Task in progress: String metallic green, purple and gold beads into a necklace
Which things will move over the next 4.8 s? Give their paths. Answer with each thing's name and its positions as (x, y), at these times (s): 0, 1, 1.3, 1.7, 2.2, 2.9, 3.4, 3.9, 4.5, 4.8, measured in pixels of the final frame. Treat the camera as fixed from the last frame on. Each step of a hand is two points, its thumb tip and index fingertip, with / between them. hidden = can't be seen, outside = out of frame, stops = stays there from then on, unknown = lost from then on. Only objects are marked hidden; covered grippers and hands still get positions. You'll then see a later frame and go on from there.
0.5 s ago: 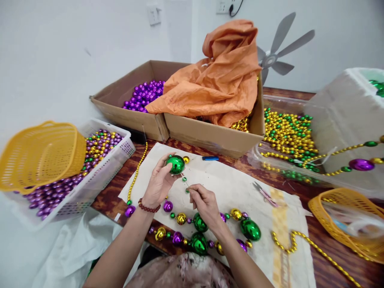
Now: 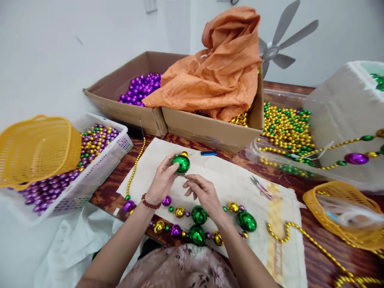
large green metallic bead: (181, 164) (199, 175) (193, 182) (189, 185) (182, 178) (163, 186) (165, 182) (173, 179) (161, 185) (158, 188)
small purple bead: hidden (178, 163) (175, 157) (172, 156) (178, 166) hidden hidden hidden hidden hidden
long beading needle: (187, 178) hidden hidden (181, 168) (191, 162) (209, 151) (228, 140) (260, 186) (248, 163) (231, 167)
left hand: (179, 164)/(180, 155) (181, 165)/(182, 164) (176, 155)/(177, 155) (172, 153)/(172, 155) (180, 162)/(180, 163) (183, 171)/(182, 176) (183, 168)/(183, 173) (177, 165)/(179, 167) (160, 173)/(161, 175) (160, 175)/(161, 175)
right hand: (189, 183)/(184, 179) (201, 188)/(201, 189) (199, 194)/(198, 195) (195, 197)/(194, 199) (183, 188)/(186, 190) (205, 150)/(203, 153) (213, 154)/(211, 156) (279, 173)/(279, 177) (221, 193)/(219, 190) (215, 191)/(212, 186)

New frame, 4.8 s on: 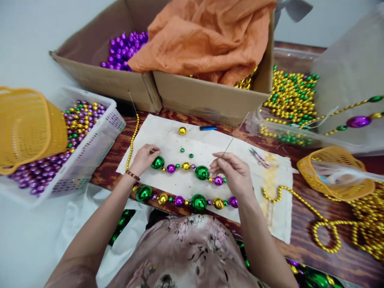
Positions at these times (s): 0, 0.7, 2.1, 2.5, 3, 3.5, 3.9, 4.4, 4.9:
medium gold bead: (182, 131) (178, 127) (176, 129) (178, 132) (193, 150) (193, 156) (187, 161) (185, 155) (166, 125)
small green bead: (182, 150) (182, 150) (182, 150) (182, 150) (182, 150) (179, 135) (169, 130) (170, 130) (168, 114)
long beading needle: (236, 134) (197, 150) (189, 162) (185, 153) (190, 135) (191, 144) (182, 150) (179, 145) (170, 100)
left hand: (159, 152)/(159, 153) (183, 132)/(182, 129) (173, 127)/(176, 122) (177, 132)/(178, 125) (182, 142)/(185, 141) (181, 136)/(181, 134) (170, 128)/(173, 126) (171, 130)/(173, 123) (172, 105)/(175, 111)
right hand: (218, 160)/(214, 157) (201, 172)/(197, 172) (193, 173)/(189, 175) (192, 169)/(188, 172) (195, 161)/(192, 162) (195, 165)/(193, 168) (193, 169)/(189, 170) (190, 162)/(187, 164) (175, 130)/(180, 114)

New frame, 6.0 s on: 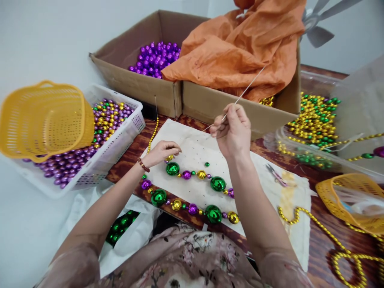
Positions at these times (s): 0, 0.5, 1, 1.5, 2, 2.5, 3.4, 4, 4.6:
medium gold bead: (169, 158) (161, 166) (160, 167) (160, 166) (159, 164) (159, 164) (159, 164) (163, 164) (162, 166)
long beading needle: (246, 90) (215, 95) (223, 116) (223, 125) (239, 133) (261, 162) hidden hidden (253, 169)
green, purple and gold bead necklace: (213, 214) (212, 214) (214, 215) (214, 216) (209, 213) (206, 209) (205, 204) (210, 213) (214, 219)
left hand: (182, 151)/(180, 153) (165, 158)/(167, 159) (163, 158)/(164, 160) (161, 156)/(161, 158) (161, 154)/(160, 157) (162, 153)/(160, 156) (163, 153)/(160, 154) (160, 153)/(159, 154) (161, 154)/(161, 157)
right hand: (229, 102)/(223, 108) (200, 105)/(197, 113) (208, 123)/(207, 130) (212, 137)/(214, 139) (252, 144)/(249, 142) (272, 176)/(266, 175) (260, 214)/(262, 207) (266, 222)/(269, 212) (265, 212)/(273, 206)

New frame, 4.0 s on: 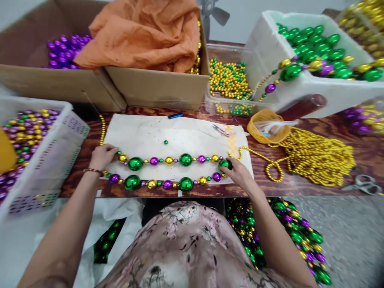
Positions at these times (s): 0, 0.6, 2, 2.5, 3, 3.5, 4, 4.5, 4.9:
green, purple and gold bead necklace: (186, 184) (187, 186) (154, 186) (160, 172) (144, 161) (116, 134) (121, 131) (162, 165) (172, 174)
thin needle with gold bead strand: (92, 103) (92, 103) (92, 102) (59, 99) (32, 72) hidden hidden hidden hidden
left hand: (118, 150)/(117, 152) (119, 150)/(120, 153) (106, 114)/(103, 114) (77, 121)/(80, 129) (81, 133)/(93, 139) (67, 129)/(80, 137) (73, 139)/(83, 145) (77, 144)/(87, 149) (79, 133)/(84, 138)
right hand: (222, 167)/(223, 160) (219, 161)/(225, 154) (156, 145)/(154, 147) (100, 129)/(93, 125) (59, 93)/(78, 107) (43, 14)/(36, 21) outside unknown

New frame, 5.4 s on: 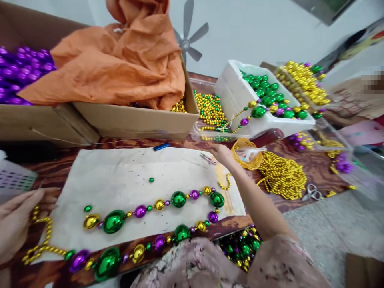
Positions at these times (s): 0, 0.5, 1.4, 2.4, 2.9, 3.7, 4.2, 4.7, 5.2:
large green metallic bead: (114, 222) (114, 222) (114, 222) (114, 222) (114, 222) (114, 222) (114, 222) (102, 228) (90, 219)
small purple bead: (100, 225) (100, 225) (100, 225) (100, 225) (100, 225) (100, 225) (100, 225) (88, 231) hidden
medium gold bead: (92, 222) (92, 222) (92, 222) (92, 222) (92, 222) (92, 222) (92, 222) (90, 218) (85, 203)
small green bead: (88, 209) (88, 209) (88, 209) (88, 209) (88, 209) (88, 209) (88, 209) (89, 207) (80, 198)
green, purple and gold bead necklace: (178, 237) (182, 235) (178, 236) (175, 235) (181, 232) (173, 237) (173, 237) (170, 241) (167, 249)
pink-handled snips: (208, 159) (183, 162) (114, 168) (88, 174) (202, 159) (200, 161) stops

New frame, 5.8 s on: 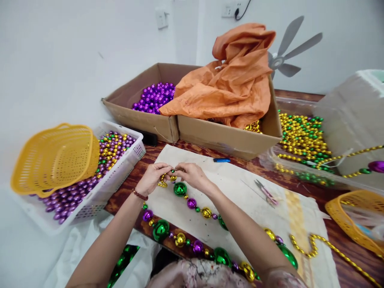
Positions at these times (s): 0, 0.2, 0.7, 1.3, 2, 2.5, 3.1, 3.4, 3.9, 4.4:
large green metallic bead: (180, 190) (182, 190) (190, 197) (189, 195) (192, 189) (196, 201) (194, 191) (184, 197) (184, 197) (186, 192)
medium gold bead: (173, 178) (176, 175) (187, 185) (182, 183) (190, 181) (192, 190) (187, 180) (179, 187) (180, 186) (180, 180)
small green bead: (173, 170) (174, 172) (180, 177) (178, 176) (183, 179) (188, 181) (181, 177) (179, 181) (179, 182) (178, 177)
left hand: (174, 169)/(172, 171) (176, 171)/(175, 171) (179, 176)/(181, 176) (178, 173)/(181, 173) (186, 182)/(187, 181) (185, 177)/(192, 178) (173, 164)/(174, 167) (165, 162)/(167, 158) (174, 178)/(173, 184) (174, 164)/(172, 170)
right hand: (175, 171)/(174, 172) (179, 178)/(176, 184) (177, 176)/(173, 178) (180, 175)/(179, 177) (191, 172)/(188, 175) (186, 185)/(183, 184) (191, 181)/(191, 185) (197, 184)/(192, 187) (195, 184)/(193, 187) (193, 175)/(190, 180)

